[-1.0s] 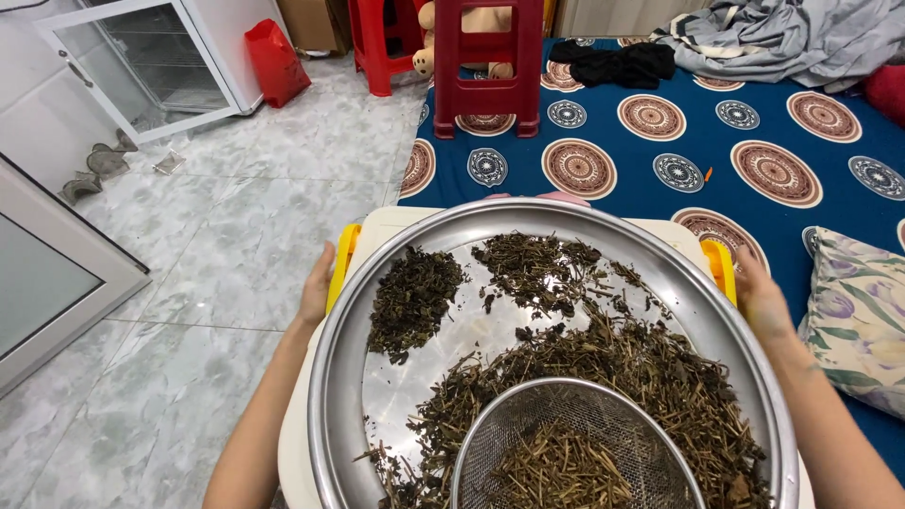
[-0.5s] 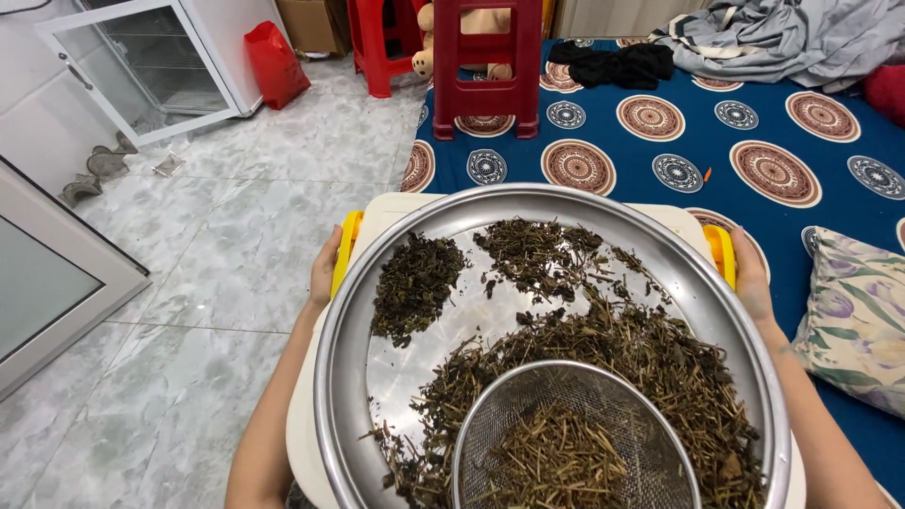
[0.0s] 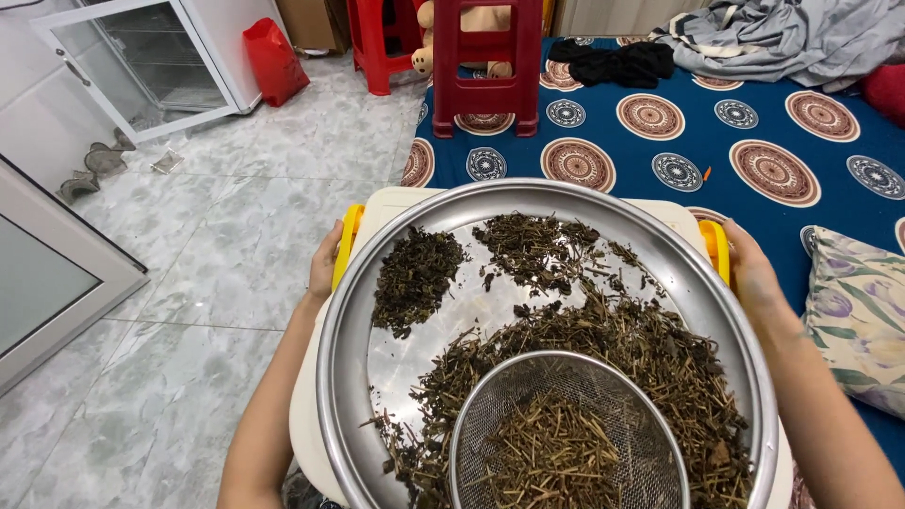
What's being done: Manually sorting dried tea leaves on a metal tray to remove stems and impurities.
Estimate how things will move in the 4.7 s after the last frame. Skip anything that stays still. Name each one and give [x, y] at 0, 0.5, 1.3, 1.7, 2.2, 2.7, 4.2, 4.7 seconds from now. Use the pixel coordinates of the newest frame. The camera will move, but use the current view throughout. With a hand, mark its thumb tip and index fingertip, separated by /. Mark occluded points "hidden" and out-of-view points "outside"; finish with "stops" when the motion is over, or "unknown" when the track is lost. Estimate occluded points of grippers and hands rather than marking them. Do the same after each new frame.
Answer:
left hand: [341, 220]/[375, 226] [396, 148]/[393, 143] [528, 198]/[539, 199] [522, 217]/[520, 219] [515, 246]/[500, 246] [518, 201]/[527, 199] [504, 156]/[548, 208] [505, 156]/[548, 208]
right hand: [721, 221]/[682, 243] [561, 246]/[562, 239] [551, 227]/[551, 231] [573, 193]/[557, 203] [561, 202]/[542, 206] [541, 234]/[541, 229] [538, 211]/[530, 203] [537, 218]/[529, 207]

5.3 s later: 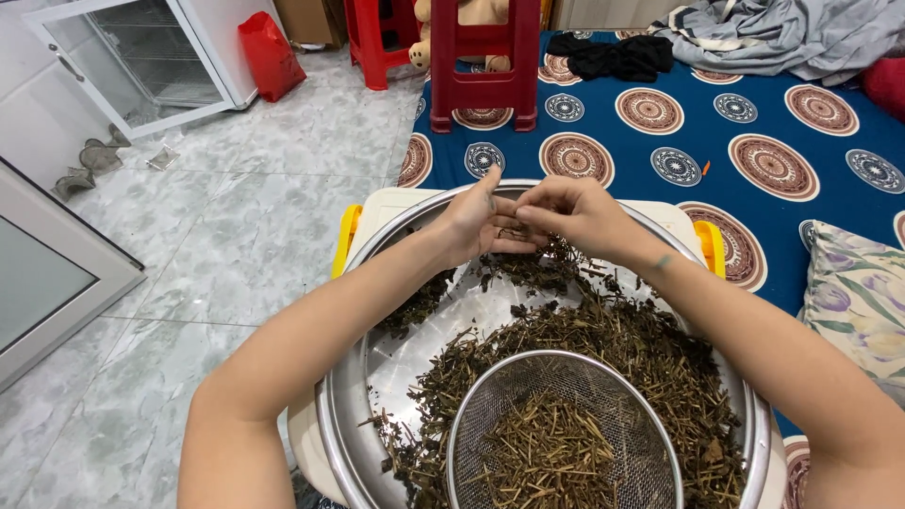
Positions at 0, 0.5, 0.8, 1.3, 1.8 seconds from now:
pinch of dried tea leaves: [515, 232] [512, 222] [511, 217] [510, 219] [520, 211]
left hand: [495, 159]/[540, 215] [514, 197]/[532, 202] [506, 224]/[527, 197] [502, 225]/[528, 198] [505, 225]/[534, 199]
right hand: [519, 217]/[512, 210] [534, 197]/[529, 195] [526, 213]/[519, 204] [522, 219]/[523, 215] [533, 201]/[528, 199]

